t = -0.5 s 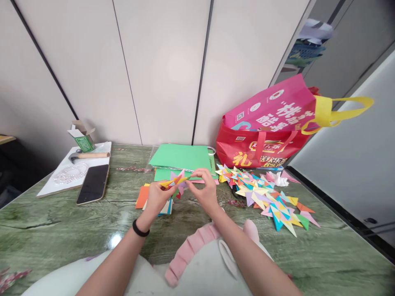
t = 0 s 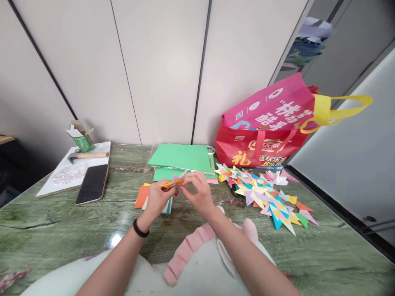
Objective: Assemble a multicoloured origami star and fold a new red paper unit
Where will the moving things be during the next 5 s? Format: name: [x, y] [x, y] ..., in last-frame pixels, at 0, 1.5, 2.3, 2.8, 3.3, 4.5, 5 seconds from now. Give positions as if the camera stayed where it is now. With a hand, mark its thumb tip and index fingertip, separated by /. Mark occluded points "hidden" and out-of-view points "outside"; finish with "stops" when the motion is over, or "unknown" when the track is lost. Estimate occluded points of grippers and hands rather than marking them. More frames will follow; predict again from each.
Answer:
left hand: [177, 187]/[178, 191] [179, 188]/[179, 192] [179, 188]/[179, 191] [182, 188]/[180, 193] [185, 194]/[182, 198] [181, 187]/[178, 184] [181, 191]/[179, 192]

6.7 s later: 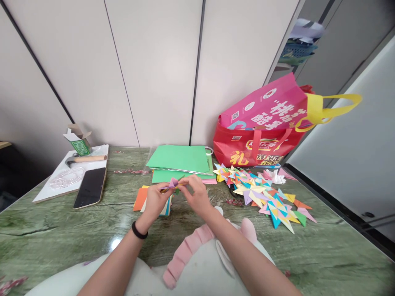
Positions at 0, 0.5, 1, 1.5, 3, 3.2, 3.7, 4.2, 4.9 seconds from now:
right hand: [179, 186]/[177, 187] [177, 188]/[176, 187] [178, 187]/[175, 187] [178, 187]/[176, 188] [179, 188]/[180, 178] [178, 190]/[182, 176] [180, 190]/[182, 179] [183, 186]/[179, 183] [178, 189]/[177, 189]

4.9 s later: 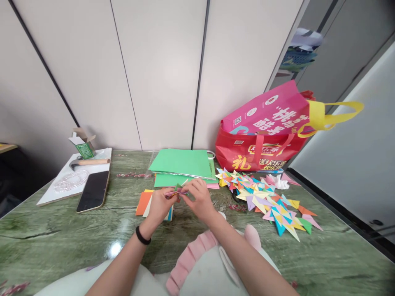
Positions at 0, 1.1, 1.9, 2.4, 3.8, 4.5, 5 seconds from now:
right hand: [181, 193]/[181, 193] [181, 192]/[179, 191] [182, 190]/[185, 192] [183, 192]/[189, 183] [183, 195]/[186, 183] [185, 188]/[185, 188] [181, 193]/[180, 190]

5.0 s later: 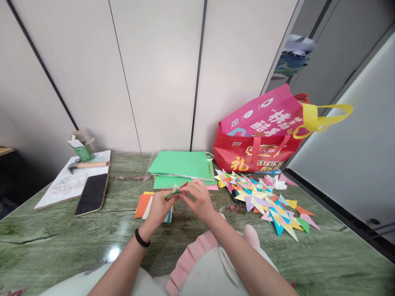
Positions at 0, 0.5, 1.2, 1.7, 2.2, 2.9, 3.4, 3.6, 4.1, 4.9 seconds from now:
right hand: [181, 195]/[179, 192] [180, 194]/[180, 196] [180, 193]/[178, 193] [179, 193]/[179, 193] [181, 193]/[179, 195] [180, 195]/[185, 183] [183, 191]/[185, 179] [180, 196]/[186, 181] [184, 191]/[187, 186] [181, 195]/[180, 192]

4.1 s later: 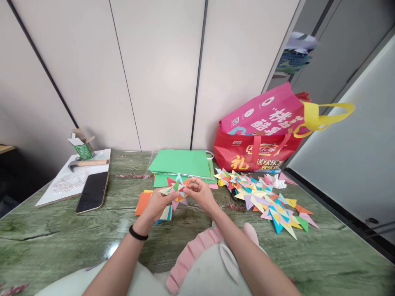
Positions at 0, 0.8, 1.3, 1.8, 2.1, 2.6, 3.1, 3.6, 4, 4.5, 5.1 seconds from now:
left hand: [182, 194]/[180, 196] [178, 196]/[182, 197] [179, 199]/[182, 197] [181, 199]/[183, 198] [180, 199]/[182, 199] [178, 199]/[181, 199] [177, 198]/[181, 197] [175, 197]/[178, 197] [176, 198]/[179, 197] [175, 196]/[172, 189] [176, 197]/[177, 195]
right hand: [183, 190]/[187, 184] [181, 193]/[179, 191] [181, 194]/[178, 196] [182, 192]/[178, 193] [184, 193]/[179, 194] [181, 196]/[177, 195] [181, 196]/[175, 196] [179, 196]/[173, 196] [179, 196]/[173, 196] [181, 194]/[174, 194] [183, 193]/[178, 194]

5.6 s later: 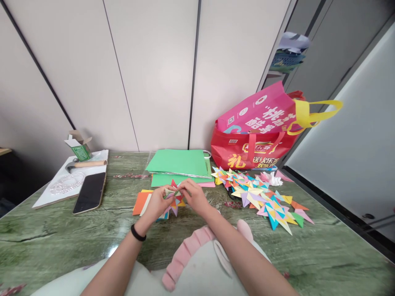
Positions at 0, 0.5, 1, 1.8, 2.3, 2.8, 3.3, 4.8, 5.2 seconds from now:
left hand: [174, 197]/[177, 192] [176, 197]/[176, 194] [177, 196]/[175, 193] [171, 198]/[174, 193] [171, 200]/[175, 195] [173, 200]/[176, 196] [172, 199]/[176, 195] [180, 194]/[176, 186] [176, 187]/[176, 190]
right hand: [182, 190]/[177, 191] [180, 190]/[178, 191] [179, 191]/[175, 191] [179, 196]/[175, 195] [178, 196]/[175, 196] [178, 199]/[173, 194] [176, 196]/[173, 193] [178, 191]/[181, 187] [178, 193]/[180, 183]

